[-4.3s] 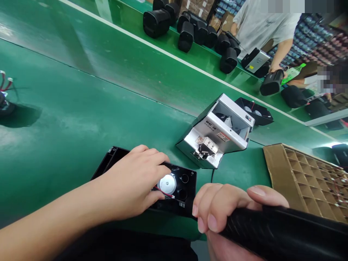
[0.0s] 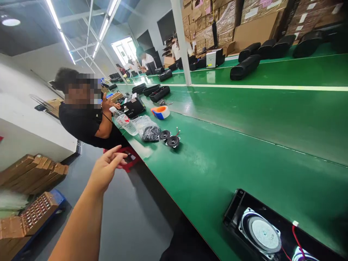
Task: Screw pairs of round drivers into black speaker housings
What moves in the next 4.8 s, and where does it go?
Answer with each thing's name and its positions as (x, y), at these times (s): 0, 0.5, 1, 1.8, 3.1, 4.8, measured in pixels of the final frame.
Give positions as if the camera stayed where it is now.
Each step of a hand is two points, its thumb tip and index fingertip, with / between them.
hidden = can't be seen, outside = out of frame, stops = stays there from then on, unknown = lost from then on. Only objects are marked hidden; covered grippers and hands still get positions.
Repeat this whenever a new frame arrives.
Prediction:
black speaker housing with two round drivers: (285, 239) (285, 239) (292, 244) (277, 240) (279, 239) (275, 239)
left hand: (127, 154)/(126, 148) (139, 139)/(139, 135) (249, 215)/(265, 194) (296, 254)/(311, 241) (291, 245)/(316, 240) outside

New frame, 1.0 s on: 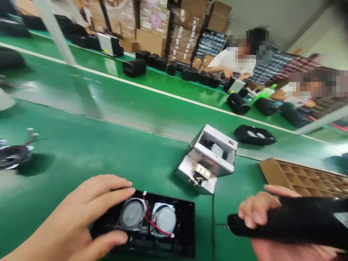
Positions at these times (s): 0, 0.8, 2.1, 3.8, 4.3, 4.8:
black electric screwdriver: hidden (270, 148) (271, 161) outside outside (243, 239)
left hand: (116, 223)/(127, 192) (154, 224)/(162, 205) (152, 219)/(162, 204) (165, 228)/(169, 214) (167, 233)/(169, 214) (164, 234)/(165, 218)

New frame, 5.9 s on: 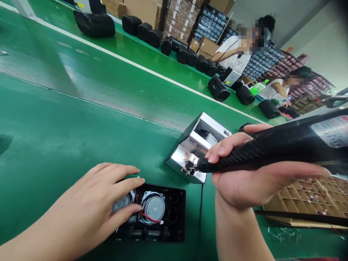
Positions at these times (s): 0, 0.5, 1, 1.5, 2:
black electric screwdriver: (280, 145) (282, 148) (260, 200) (192, 183) (187, 187)
left hand: (135, 202)/(144, 183) (136, 201)/(144, 183) (127, 191)/(145, 186) (124, 193)/(145, 188) (125, 194)/(141, 196)

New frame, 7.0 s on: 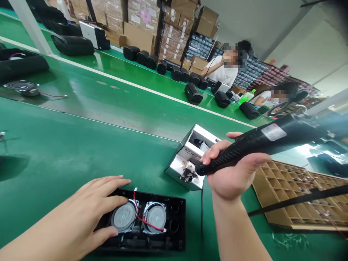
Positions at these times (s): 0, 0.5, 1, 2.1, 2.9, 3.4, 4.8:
black electric screwdriver: (256, 142) (249, 142) (246, 160) (177, 181) (176, 184) (174, 184) hidden
black speaker housing with two round drivers: (139, 219) (138, 221) (140, 224) (141, 227) (143, 229) (142, 228) (145, 227)
left hand: (109, 221)/(127, 206) (109, 224)/(129, 204) (110, 228)/(131, 207) (120, 229)/(133, 212) (120, 230)/(134, 213) (118, 230)/(133, 212) (141, 220)/(146, 223)
right hand: (274, 151)/(229, 137) (273, 152)/(225, 139) (295, 161)/(227, 139) (191, 208)/(153, 164) (190, 218)/(150, 169) (193, 211)/(149, 168) unknown

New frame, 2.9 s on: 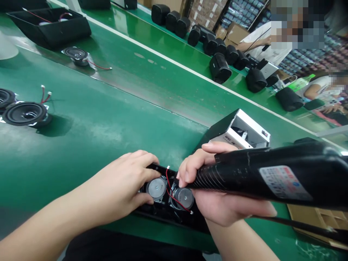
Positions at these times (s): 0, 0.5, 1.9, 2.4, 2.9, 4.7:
black electric screwdriver: (264, 174) (259, 174) hidden hidden hidden (211, 167)
black speaker housing with two round drivers: (167, 199) (166, 198) (175, 200) (176, 201) (168, 198) (161, 190)
left hand: (147, 195)/(159, 184) (144, 195)/(158, 183) (171, 194)/(175, 197) (173, 196)/(172, 195) (156, 186)/(168, 173) (145, 186)/(153, 172)

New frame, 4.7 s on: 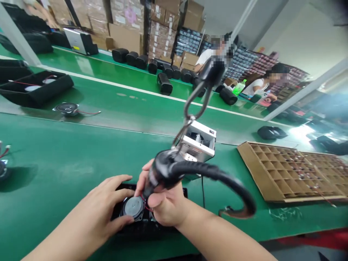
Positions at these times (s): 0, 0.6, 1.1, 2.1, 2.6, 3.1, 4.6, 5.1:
black electric screwdriver: (160, 173) (232, 143) (211, 166) (154, 231) outside (202, 212) (220, 133) (151, 163)
black speaker housing with two round drivers: (146, 212) (150, 212) (149, 215) (148, 216) (150, 215) (145, 217) (157, 213) (154, 217)
left hand: (129, 214)/(135, 196) (128, 216)/(134, 198) (126, 221)/(138, 200) (133, 223)/(139, 207) (131, 223)/(137, 208) (122, 225)/(128, 188) (135, 237)/(134, 184) (141, 251)/(132, 180)
right hand: (152, 216)/(147, 172) (229, 161)/(201, 136) unknown

